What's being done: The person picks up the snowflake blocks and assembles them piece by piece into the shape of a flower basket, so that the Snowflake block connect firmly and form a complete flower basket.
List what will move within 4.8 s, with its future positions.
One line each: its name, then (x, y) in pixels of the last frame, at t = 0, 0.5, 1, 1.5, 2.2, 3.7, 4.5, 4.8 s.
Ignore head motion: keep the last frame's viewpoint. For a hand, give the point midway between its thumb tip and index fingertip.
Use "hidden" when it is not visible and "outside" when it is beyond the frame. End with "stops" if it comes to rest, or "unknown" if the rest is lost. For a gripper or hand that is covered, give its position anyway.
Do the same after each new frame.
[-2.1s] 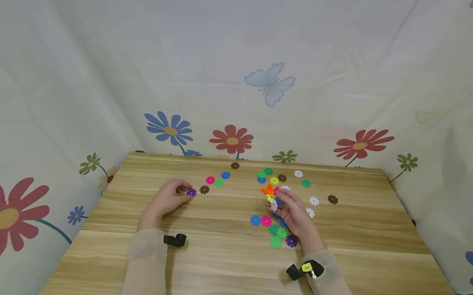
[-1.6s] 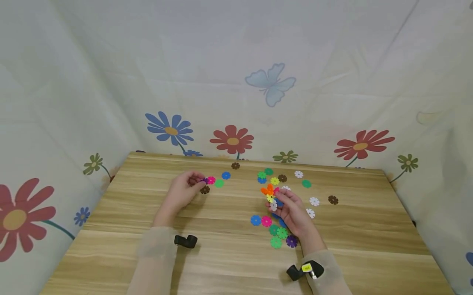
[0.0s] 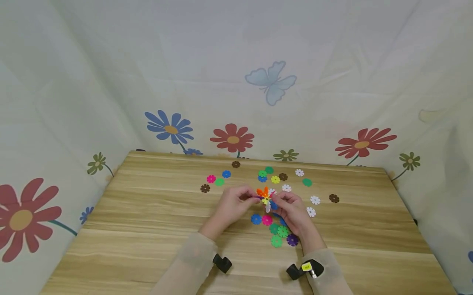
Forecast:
brown snowflake block: (205, 188) (205, 188) (205, 188) (205, 188) (205, 187) (253, 192) (258, 196) (258, 196)
left hand: (254, 197) (256, 196) (236, 186) (211, 179) (203, 186) (248, 191) (253, 195) (253, 195)

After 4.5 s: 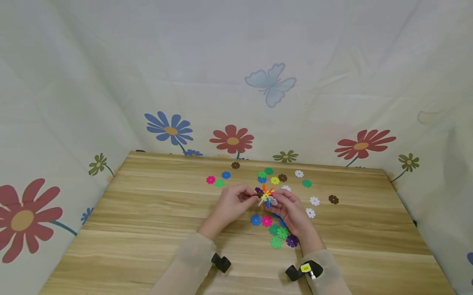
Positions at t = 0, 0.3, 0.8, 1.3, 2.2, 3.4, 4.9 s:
left hand: (253, 196) (253, 197) (253, 197) (253, 197) (258, 200) (247, 192) (206, 182)

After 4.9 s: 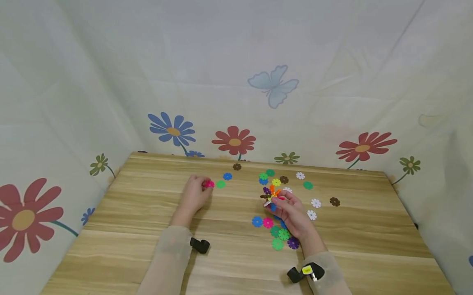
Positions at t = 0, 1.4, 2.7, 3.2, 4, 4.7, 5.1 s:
pink snowflake block: (209, 184) (259, 194) (264, 195) (265, 191) stops
light green snowflake block: (220, 184) (220, 184) (220, 184) (220, 184) (222, 184) (225, 190) (241, 191)
left hand: (208, 183) (256, 195) (246, 188) (215, 179) (218, 183) (222, 189) (235, 189)

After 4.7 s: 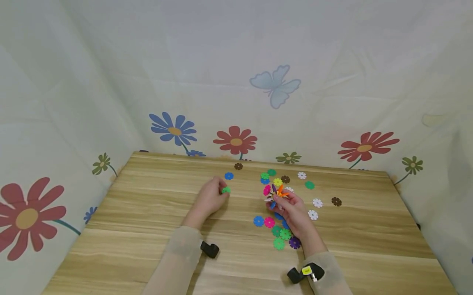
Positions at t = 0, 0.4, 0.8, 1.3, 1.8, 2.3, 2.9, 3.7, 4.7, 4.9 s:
multicolored snowflake block assembly: (276, 194) (276, 194) (277, 194) (277, 195) (277, 195) (277, 196) (276, 198) (289, 188) (286, 189) (284, 191)
purple snowflake block: (273, 188) (275, 188) (275, 188) (276, 187) (277, 188) hidden hidden (293, 183) (292, 186) (291, 189)
pink snowflake block: (268, 190) (268, 190) (269, 189) (271, 187) (269, 188) (267, 190) (267, 192) (286, 179) stops
light green snowflake block: (226, 190) (242, 191) (252, 195) (262, 196) (264, 198) (265, 200) (265, 203) (277, 184) stops
blue snowflake block: (259, 221) (259, 221) (259, 221) (259, 221) (259, 221) (259, 221) (259, 221) (259, 221) (258, 216) (257, 211)
left hand: (223, 189) (236, 189) (247, 190) (255, 195) (257, 197) (258, 200) (259, 201) (256, 211) (253, 213) (253, 208)
right hand: (269, 194) (269, 195) (269, 194) (270, 194) (270, 193) (268, 193) (267, 195) (280, 189) (277, 189) (275, 190)

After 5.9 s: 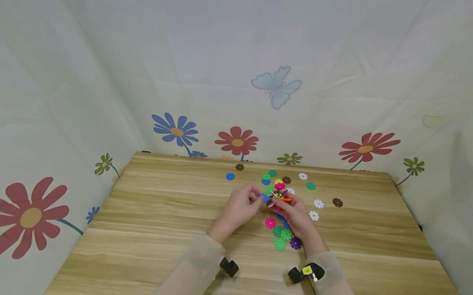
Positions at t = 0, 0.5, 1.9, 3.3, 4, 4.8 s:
pink snowflake block: (280, 187) (277, 188) (279, 190) (295, 190) (289, 192) (288, 194)
light green snowflake block: (270, 191) (267, 192) (269, 195) (286, 186) (279, 188) (278, 190)
blue snowflake block: (265, 199) (266, 201) (267, 203) (276, 188) (270, 190) (269, 192)
pink snowflake block: (271, 223) (271, 223) (271, 223) (264, 216) (262, 199) (264, 201)
left hand: (258, 196) (258, 198) (261, 201) (259, 212) (256, 196) (259, 199)

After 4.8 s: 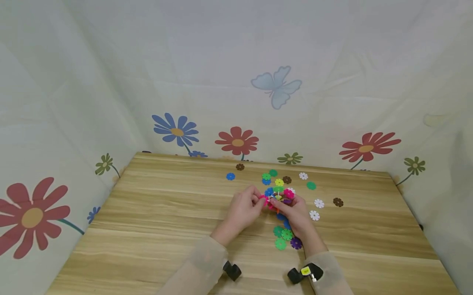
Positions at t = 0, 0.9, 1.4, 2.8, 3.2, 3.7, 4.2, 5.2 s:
light green snowflake block: (279, 190) (285, 187) (289, 183) (288, 188) (287, 189) (286, 193) (287, 191) (291, 189)
blue snowflake block: (269, 192) (275, 187) (280, 183) (280, 185) (278, 186) (276, 191) (277, 188) (284, 184)
pink snowflake block: (265, 201) (270, 195) (275, 189) (271, 190) (270, 192) (268, 196) (269, 193) (275, 184)
blue snowflake block: (231, 176) (231, 176) (231, 176) (267, 200) (267, 202) (267, 205) (267, 201) (269, 191)
left hand: (259, 199) (247, 187) (226, 174) (260, 198) (261, 201) (261, 204) (262, 201) (229, 170)
right hand: (267, 197) (273, 193) (277, 191) (272, 193) (270, 193) (267, 196) (270, 195) (272, 192)

